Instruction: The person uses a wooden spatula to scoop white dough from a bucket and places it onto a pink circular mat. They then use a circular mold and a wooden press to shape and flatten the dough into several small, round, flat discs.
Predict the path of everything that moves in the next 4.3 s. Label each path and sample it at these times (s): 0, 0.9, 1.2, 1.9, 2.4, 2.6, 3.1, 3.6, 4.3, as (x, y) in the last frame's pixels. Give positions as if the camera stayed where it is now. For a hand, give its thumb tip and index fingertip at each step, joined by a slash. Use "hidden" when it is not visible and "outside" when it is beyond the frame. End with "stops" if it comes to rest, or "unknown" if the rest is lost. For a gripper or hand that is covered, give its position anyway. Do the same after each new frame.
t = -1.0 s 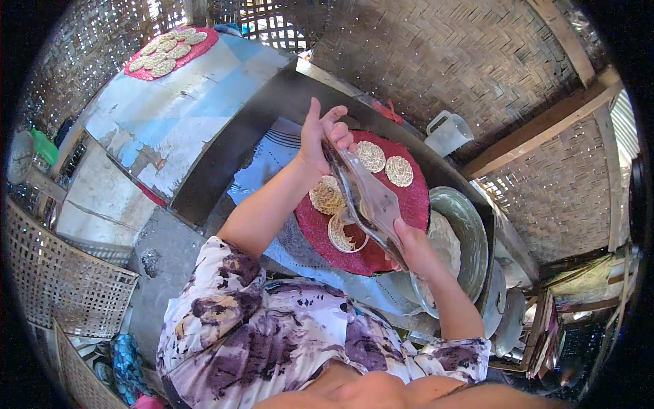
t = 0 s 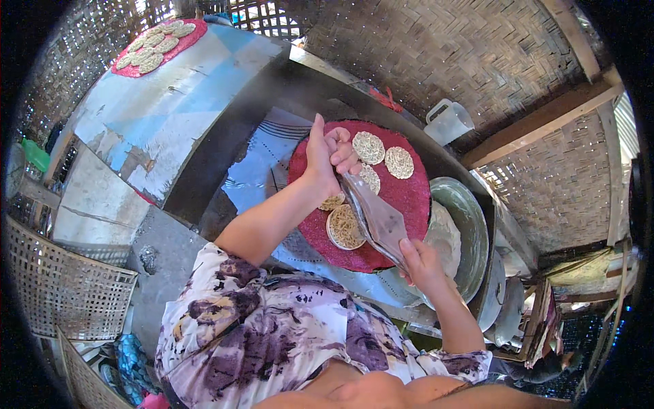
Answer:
wooden press half with white plunger: (380, 219) (251, 164) (254, 162) (252, 167) (261, 162) (265, 161) (293, 164) (507, 226) (507, 266)
wooden press half with metal cylinder: (362, 221) (280, 190) (283, 188) (282, 188) (289, 182) (292, 181) (374, 225) (460, 273) (480, 247)
white ring mold: (346, 228) (344, 228) (342, 228) (347, 228) (392, 211) stops
left hand: (317, 116)/(346, 135) (294, 166)/(289, 166) (301, 176)/(291, 174) (301, 180)/(293, 176) (308, 177)/(295, 173) (310, 173)/(302, 163) (312, 175)/(313, 155) (447, 239)/(455, 229) (497, 252)/(499, 238)
right hand: (404, 242)/(401, 260) (371, 231)/(373, 233) (366, 233)/(370, 237) (368, 231)/(376, 232) (409, 219)/(413, 223) (406, 219)/(409, 222) (433, 205)/(437, 205) (494, 259)/(530, 248) (497, 283)/(504, 275)

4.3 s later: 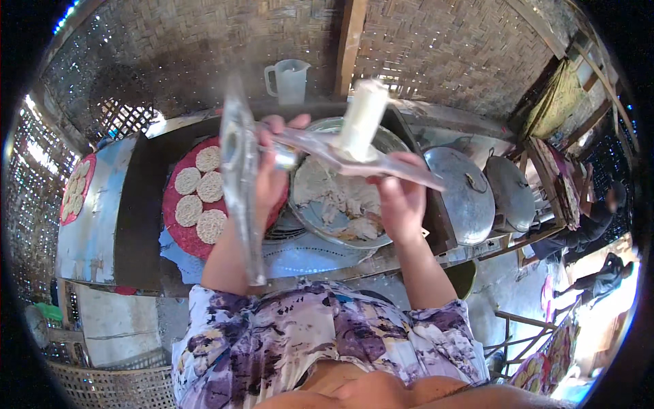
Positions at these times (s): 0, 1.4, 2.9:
wooden press half with white plunger: (356, 153) (266, 199) (274, 200)
wooden press half with metal cylinder: (239, 169) (183, 215) (193, 202)
dark wooden spatula: hidden (347, 231) (336, 245)
left hand: (277, 155)/(273, 142) (229, 213)/(212, 193) (236, 209)/(219, 186)
right hand: (385, 179)/(395, 164) (378, 229)/(380, 228) (348, 245)/(353, 244)

